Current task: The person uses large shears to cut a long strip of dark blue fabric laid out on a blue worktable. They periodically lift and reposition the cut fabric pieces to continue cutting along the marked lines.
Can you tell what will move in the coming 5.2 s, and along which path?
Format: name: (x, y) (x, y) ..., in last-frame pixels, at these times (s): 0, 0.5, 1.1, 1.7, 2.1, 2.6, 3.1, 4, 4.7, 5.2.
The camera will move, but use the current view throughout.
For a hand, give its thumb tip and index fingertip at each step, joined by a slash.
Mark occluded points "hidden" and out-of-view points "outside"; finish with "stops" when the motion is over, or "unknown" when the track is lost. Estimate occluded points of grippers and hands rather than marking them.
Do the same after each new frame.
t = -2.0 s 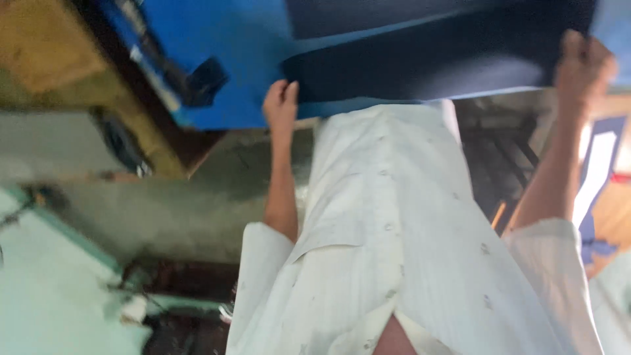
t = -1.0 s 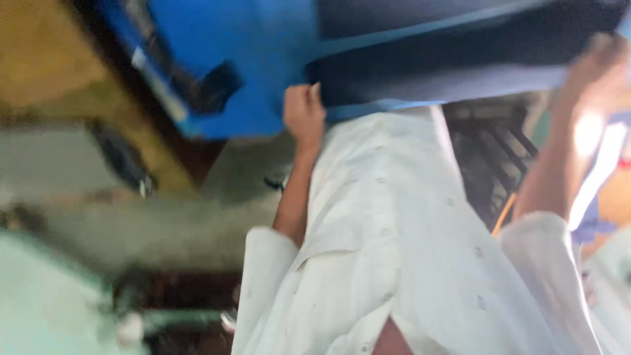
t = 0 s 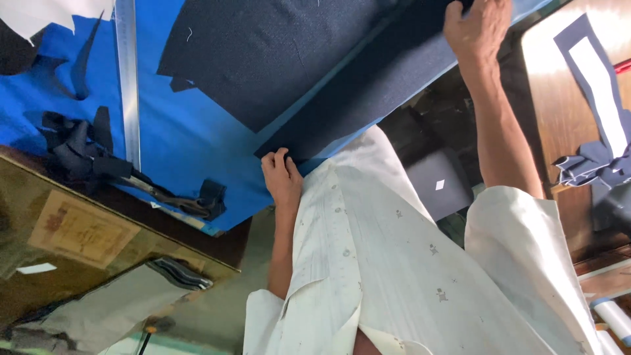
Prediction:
large metal shears: (163, 195) (163, 195) (163, 195) (155, 195) (160, 205) (205, 222) (223, 186) (229, 180) (230, 178) (238, 172)
long dark blue fabric strip: (375, 74) (347, 116) (347, 116) (326, 127) (317, 130) (314, 146) (312, 153) (308, 155) (306, 153) (306, 150)
left hand: (287, 159)/(286, 150) (213, 164)/(212, 157) (146, 188)/(141, 179) (194, 211)/(187, 205) (185, 225)/(184, 225) (196, 245)/(188, 257) (210, 207)/(204, 206) (215, 199)/(209, 204) (216, 198)/(208, 206) (226, 193)/(219, 199)

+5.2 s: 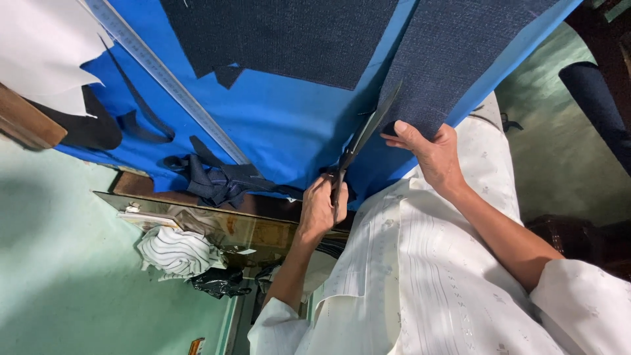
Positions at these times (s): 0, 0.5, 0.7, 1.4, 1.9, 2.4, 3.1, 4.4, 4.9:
large metal shears: (350, 152) (353, 148) (358, 144) (368, 131) (379, 116) (392, 104) (413, 76) (463, 4) outside
long dark blue fabric strip: (452, 57) (459, 43) (466, 35) (483, 14) outside outside outside outside outside
left hand: (345, 184)/(341, 192) (349, 180)/(343, 190) (351, 172)/(348, 185) (360, 161)/(354, 181) (369, 147)/(365, 164) (387, 142)/(381, 147) (406, 119)/(401, 134) (463, 55)/(451, 78) (498, 14)/(480, 38)
right hand: (395, 126)/(395, 124) (393, 125)/(391, 122) (393, 126)/(392, 121) (394, 128)/(391, 121) (395, 134)/(391, 133) outside outside unknown

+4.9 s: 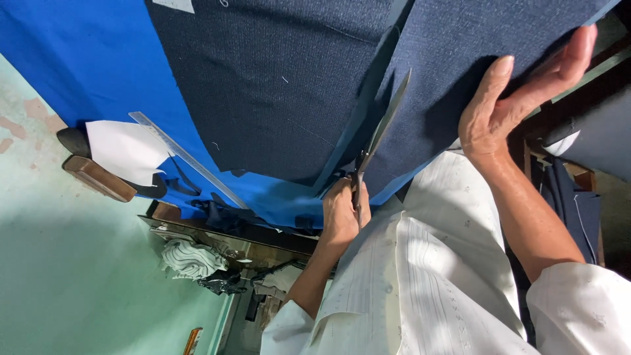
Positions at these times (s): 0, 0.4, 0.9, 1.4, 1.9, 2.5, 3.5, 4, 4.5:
large metal shears: (368, 156) (372, 150) (379, 138) (384, 124) (392, 110) (400, 94) (380, 148) (327, 203) (307, 226)
long dark blue fabric strip: (458, 64) (468, 53) (474, 49) (470, 56) (462, 66) (456, 77) (445, 67) (477, 60) (477, 60)
left hand: (364, 186)/(360, 190) (370, 182)/(367, 187) (374, 172)/(369, 189) (382, 160)/(375, 182) (388, 148)/(386, 168) (397, 133)/(393, 159) (384, 192)/(375, 196) (341, 232)/(340, 246) (317, 246)/(320, 259)
right hand: (510, 65)/(589, 43) (511, 63)/(591, 34) (513, 64)/(584, 35) (515, 64)/(579, 35) (502, 69)/(570, 49) (498, 72)/(565, 53) (505, 63)/(582, 36) (333, 147)/(335, 144) unknown

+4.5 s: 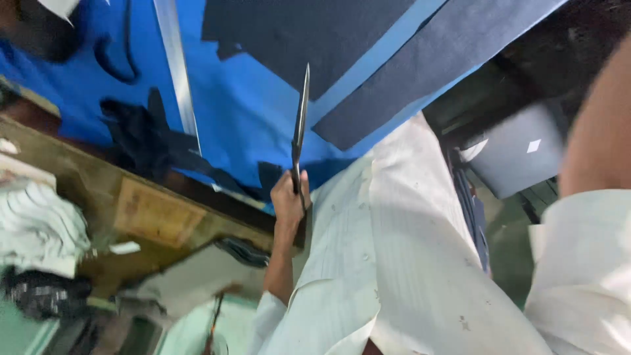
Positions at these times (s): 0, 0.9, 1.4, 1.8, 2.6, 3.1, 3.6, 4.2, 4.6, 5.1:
large metal shears: (297, 146) (286, 183) (300, 179) (300, 178) (300, 178) (301, 178) (302, 177) (302, 175) stops
long dark blue fabric strip: (434, 61) (434, 61) (339, 124) stops
left hand: (304, 173)/(302, 191) (271, 213)/(261, 215) (286, 202)/(276, 210) (287, 199)/(279, 206) (288, 198)/(279, 206) (289, 197)/(280, 205) (288, 196)/(279, 205) (293, 195)/(283, 202) stops

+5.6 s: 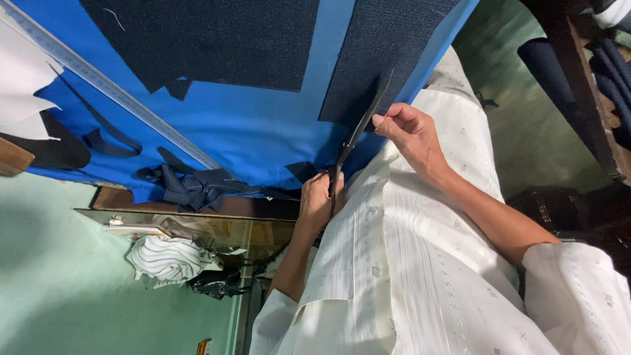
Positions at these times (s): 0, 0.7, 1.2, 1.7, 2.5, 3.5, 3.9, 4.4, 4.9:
large metal shears: (350, 144) (358, 132) (371, 115) (380, 104) (394, 84) (424, 35) (439, 9) outside outside
long dark blue fabric strip: (385, 54) (401, 28) outside outside outside outside outside outside outside
left hand: (344, 175)/(337, 189) (352, 167)/(344, 180) (364, 153)/(356, 164) (376, 143)/(363, 153) (395, 121)/(381, 139) (426, 80)/(411, 104) (436, 59)/(424, 92) (462, 26)/(442, 60) outside/(464, 31)
right hand: (374, 119)/(378, 116) (378, 115)/(381, 110) (420, 60)/(419, 55) (418, 58)/(416, 58) outside outside outside outside outside

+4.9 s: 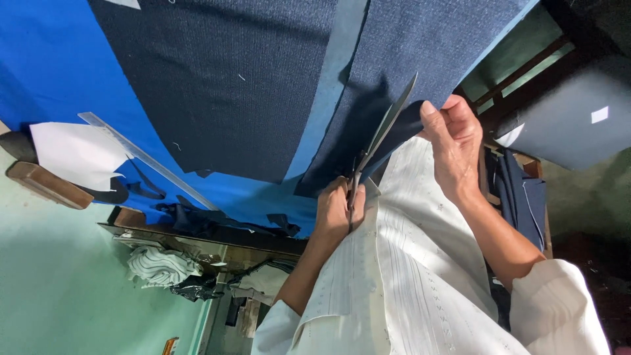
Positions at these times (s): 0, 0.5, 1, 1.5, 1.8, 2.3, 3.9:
large metal shears: (366, 156) (373, 147) (382, 132) (388, 119) (389, 116) (398, 104) (387, 127)
long dark blue fabric strip: (406, 74) (416, 59) (425, 46) (428, 39) (431, 38) (434, 37) (398, 37)
left hand: (367, 186)/(357, 195) (365, 177)/(360, 195) (374, 168)/(367, 184) (382, 153)/(374, 165) (381, 154)/(371, 172) (389, 141)/(381, 160) (363, 167)/(358, 182)
right hand: (429, 106)/(429, 105) (448, 87)/(446, 85) (454, 81)/(451, 80) (463, 63)/(461, 62) (464, 66)/(462, 64) (462, 70)/(460, 69) (477, 72)/(487, 78)

